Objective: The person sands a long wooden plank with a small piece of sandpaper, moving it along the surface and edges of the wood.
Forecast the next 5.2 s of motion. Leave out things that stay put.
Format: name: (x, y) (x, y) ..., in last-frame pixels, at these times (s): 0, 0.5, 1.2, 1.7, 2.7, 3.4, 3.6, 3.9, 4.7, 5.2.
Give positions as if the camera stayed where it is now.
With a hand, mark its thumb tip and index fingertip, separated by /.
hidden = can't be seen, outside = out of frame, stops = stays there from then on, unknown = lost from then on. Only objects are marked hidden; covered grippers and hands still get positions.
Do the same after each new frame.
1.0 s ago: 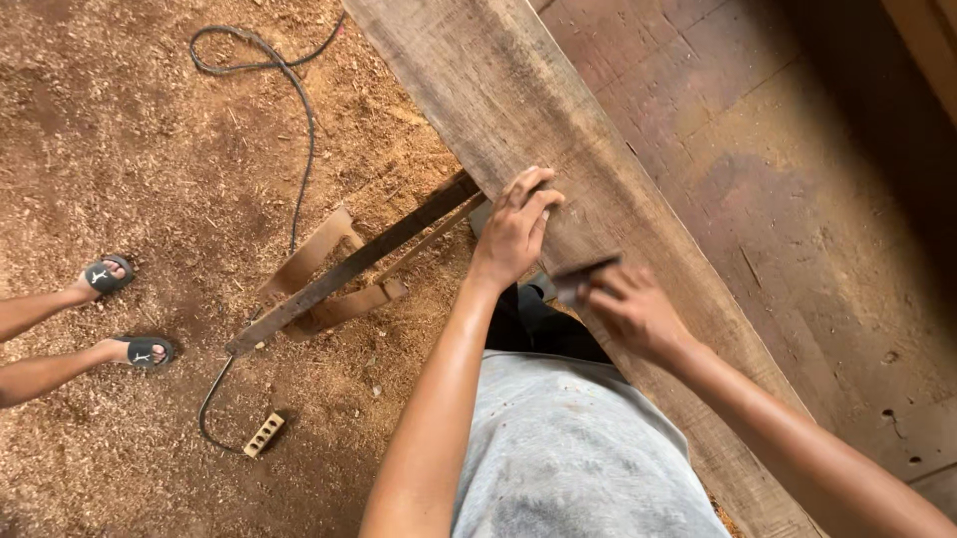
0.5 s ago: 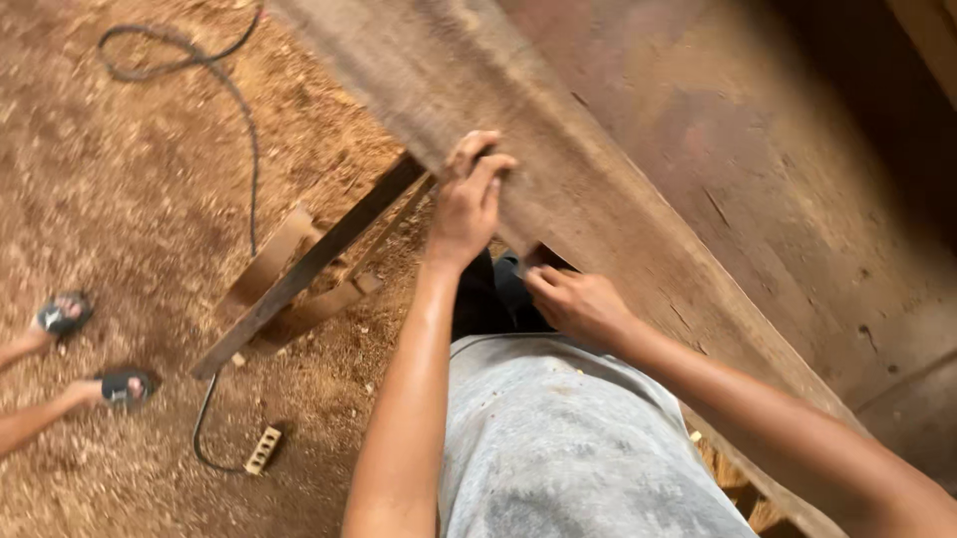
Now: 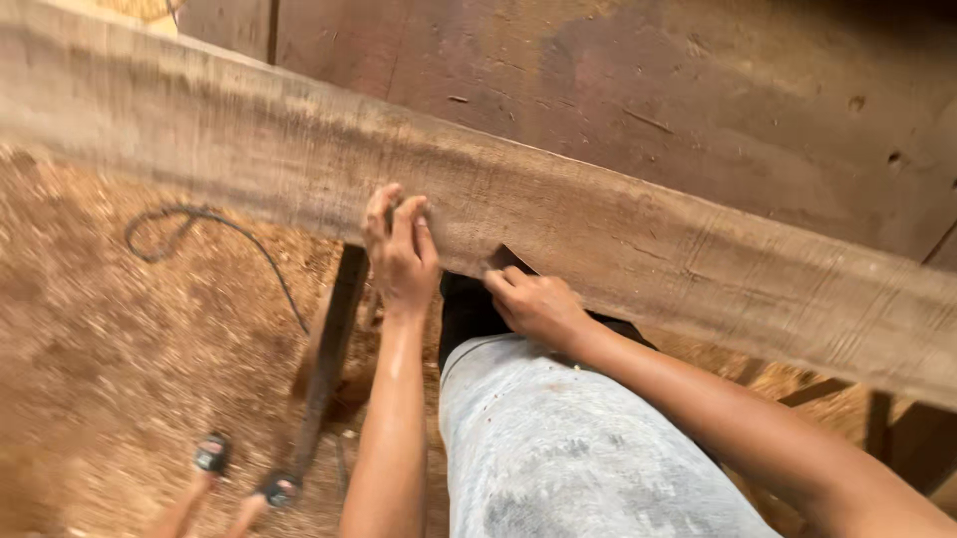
small dark sandpaper piece: (511, 263) (586, 280) (562, 272) (492, 213) (465, 181) (522, 221) (629, 176) (600, 181) (591, 174) (569, 181)
left hand: (424, 213)/(423, 199) (523, 225)/(522, 197) (516, 219)/(516, 200) (402, 250)/(391, 229) (397, 203)/(387, 183) (457, 201)/(448, 175) (479, 206)/(480, 184) (490, 200)/(502, 170) stops
right hand: (504, 309)/(505, 297) (588, 294)/(578, 296) (556, 291)/(557, 297) (466, 241)/(471, 238) (468, 218)/(456, 206) (525, 232)/(525, 234) (578, 206)/(562, 222) (581, 201)/(576, 213) (572, 188)/(560, 188) (555, 190)/(545, 204)

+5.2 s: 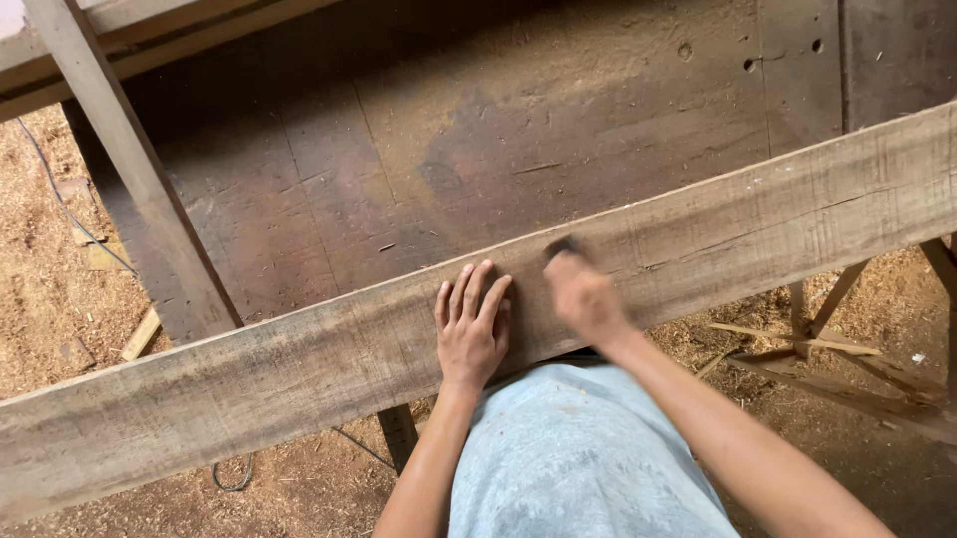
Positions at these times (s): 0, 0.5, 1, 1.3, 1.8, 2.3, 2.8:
small dark sandpaper piece: (564, 251) (588, 239) (545, 267) (546, 255) (583, 260) (592, 230) (567, 240)
left hand: (506, 308)/(507, 279) (505, 309)/(506, 284) (504, 310)/(505, 280) (503, 309)/(505, 280) (505, 307)/(505, 282) (503, 310)/(503, 283) (515, 288)/(512, 260)
right hand: (558, 267)/(556, 278) (568, 267)/(566, 277) (558, 275)/(553, 277) (563, 273)/(563, 280) (564, 277)/(565, 284) (573, 256)/(572, 269) (563, 251)/(559, 258)

